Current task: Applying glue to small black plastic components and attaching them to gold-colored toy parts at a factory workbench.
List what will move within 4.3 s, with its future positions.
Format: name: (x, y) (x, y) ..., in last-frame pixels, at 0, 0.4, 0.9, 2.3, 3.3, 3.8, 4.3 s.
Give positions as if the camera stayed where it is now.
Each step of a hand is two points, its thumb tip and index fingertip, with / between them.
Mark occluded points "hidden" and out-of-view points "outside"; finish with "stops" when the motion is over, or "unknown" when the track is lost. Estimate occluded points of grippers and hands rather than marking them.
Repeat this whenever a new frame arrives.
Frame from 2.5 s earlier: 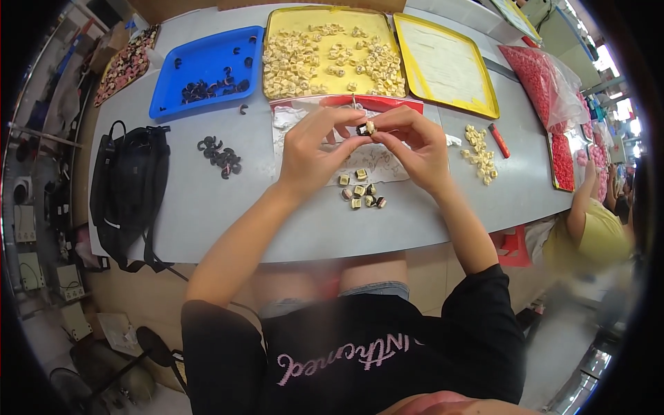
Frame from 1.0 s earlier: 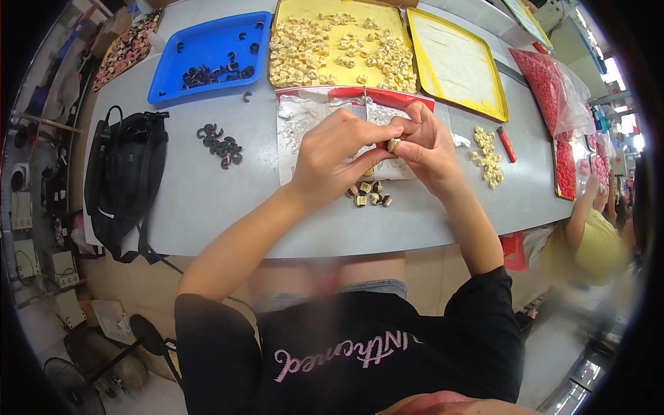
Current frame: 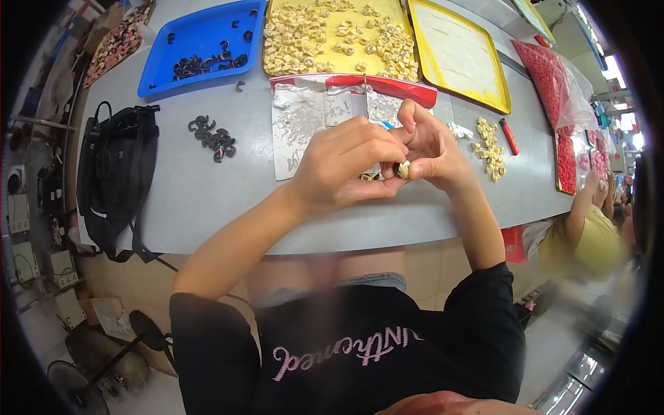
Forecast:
gold toy part with black trim: (402, 169) (399, 144) (404, 143) (391, 134) (382, 135) (382, 127) (384, 124)
left hand: (396, 173)/(400, 159) (402, 169)/(391, 139) (400, 162)/(397, 136) (384, 144)/(384, 127) (380, 150)/(381, 130) (375, 145)/(376, 119) (378, 133)/(379, 119)
right hand: (409, 175)/(407, 126) (414, 159)/(406, 121) (403, 157)/(397, 133) (395, 145)/(401, 119) (385, 146)/(391, 129) (388, 136)/(390, 118) (389, 138)/(386, 113)

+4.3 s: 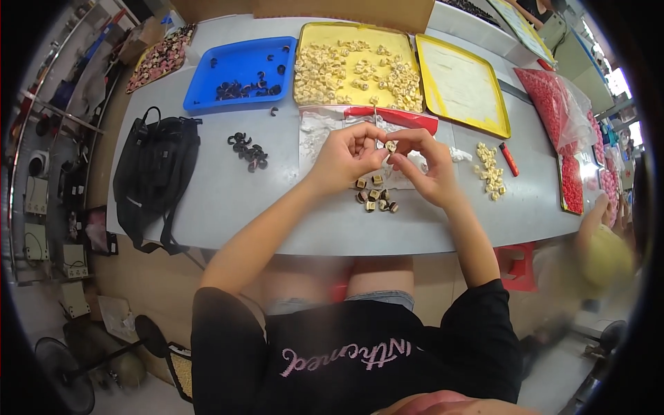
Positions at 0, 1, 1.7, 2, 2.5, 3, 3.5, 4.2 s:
gold toy part with black trim: (390, 147) (391, 152) (394, 150) (392, 150) (393, 151) (392, 151) (390, 152) (389, 163)
left hand: (385, 154)/(386, 143) (386, 155)/(392, 154) (386, 151)/(393, 151) (386, 150)/(392, 154) (388, 150)/(392, 154) (387, 152)/(392, 156) (382, 150)/(389, 153) (380, 172)/(386, 159)
right hand: (394, 159)/(391, 137) (391, 163)/(389, 146) (392, 161)/(390, 142) (392, 162)/(390, 142) (392, 162)/(391, 142) (391, 162)/(389, 142) (389, 162)/(388, 143) (411, 138)/(409, 128)

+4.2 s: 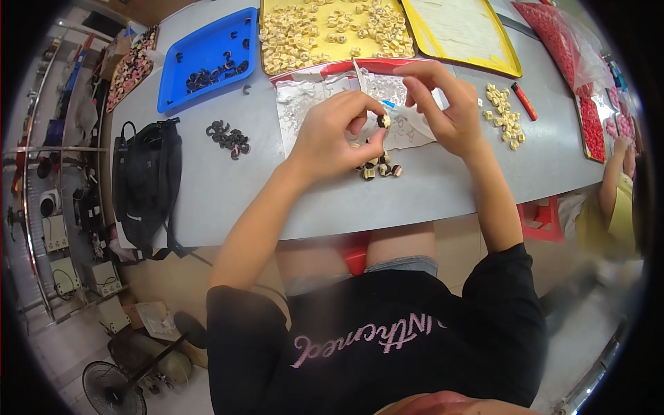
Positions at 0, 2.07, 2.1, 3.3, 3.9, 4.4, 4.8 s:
gold toy part with black trim: (384, 121) (387, 140) stops
white glue bottle with blue nozzle: (416, 118) (421, 95) (421, 92) (433, 50) (428, 60) (424, 64) (419, 67)
left hand: (376, 133)/(380, 117) (245, 86)/(233, 88) (246, 88)/(235, 89) (369, 112)/(368, 99) (371, 118)/(372, 106) (373, 118)/(363, 99) (373, 118)/(364, 99)
right hand: (404, 89)/(400, 78) (422, 112)/(417, 99) (421, 108)/(416, 96) (439, 48)/(419, 40) (442, 46)/(415, 49) (427, 53)/(409, 56) (412, 62)/(406, 67)

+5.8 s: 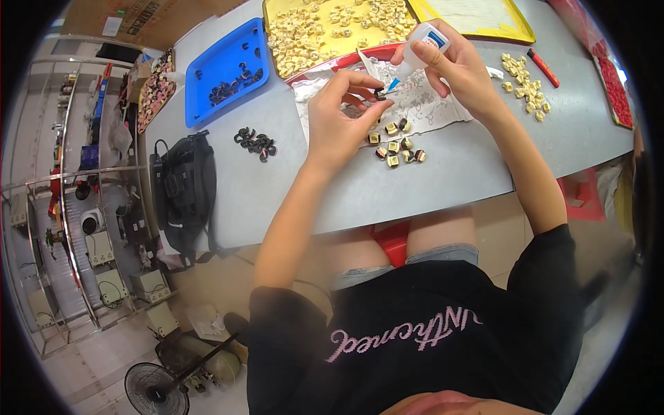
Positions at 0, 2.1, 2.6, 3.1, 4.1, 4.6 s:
white glue bottle with blue nozzle: (424, 47) (426, 45) (427, 46) (427, 44) (425, 51) (448, 18)
right hand: (413, 43)/(413, 47) (418, 40)/(422, 41) (419, 40)/(423, 41) (420, 38)/(423, 39) (415, 46)/(421, 46) (450, 7)/(440, 5)

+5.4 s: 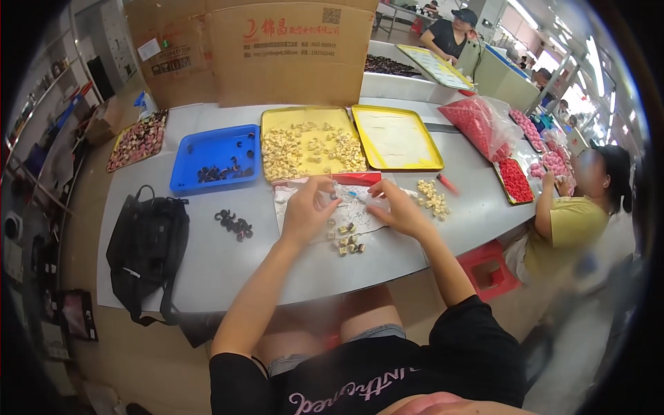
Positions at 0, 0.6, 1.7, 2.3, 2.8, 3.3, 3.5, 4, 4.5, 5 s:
black curved plastic piece: (333, 196) hidden (316, 187) (325, 192) (320, 187) (329, 196) (333, 193) (337, 203) hidden hidden
gold toy part: hidden hidden hidden hidden (330, 186) (335, 193) (338, 192) (341, 202) stops
left hand: (339, 202)/(329, 183) (326, 202)/(317, 184) (318, 189)/(309, 179) (330, 199)/(323, 184) (324, 194)/(313, 180) (330, 203)/(323, 188) (335, 202)/(329, 186) (339, 207)/(336, 195) (342, 209)/(337, 197) (344, 210)/(338, 198)
right hand: (373, 208)/(376, 194) (406, 201)/(408, 195) (406, 193)/(411, 186) (404, 193)/(406, 188) (333, 186)/(333, 183) (336, 194)/(336, 188) (340, 193)/(340, 188) (342, 202)/(344, 196) (344, 201)/(350, 189) (345, 201)/(344, 193)

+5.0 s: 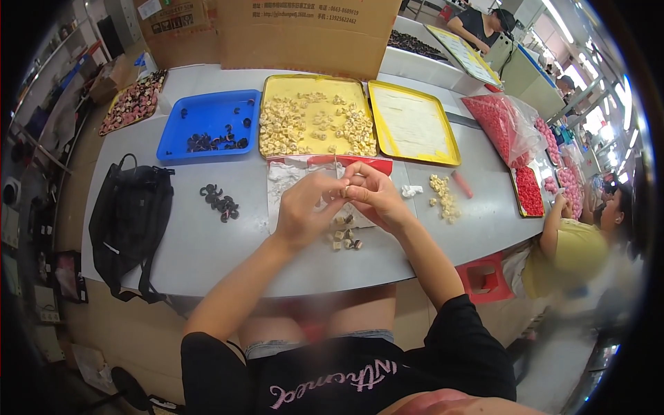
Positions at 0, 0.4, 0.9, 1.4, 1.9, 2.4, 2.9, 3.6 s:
black curved plastic piece: hidden hidden (349, 184) (350, 193) (350, 204) (349, 205) (345, 184) (341, 188)
gold toy part: (344, 192) (347, 191) (354, 182) (355, 195) (355, 203) (354, 203) (348, 181) (345, 187)
left hand: (346, 199)/(342, 186) (347, 198)/(343, 184) (349, 194)/(349, 175) (347, 204)/(346, 190) (350, 210)/(347, 196) (350, 211)/(347, 195) (346, 192)/(341, 179) (342, 197)/(338, 182)
right hand: (349, 189)/(349, 179) (351, 186)/(337, 192) (356, 180)/(338, 184) (357, 196)/(339, 202) (356, 203)/(342, 209) (354, 200)/(342, 211) (353, 192)/(348, 174) (347, 198)/(347, 177)

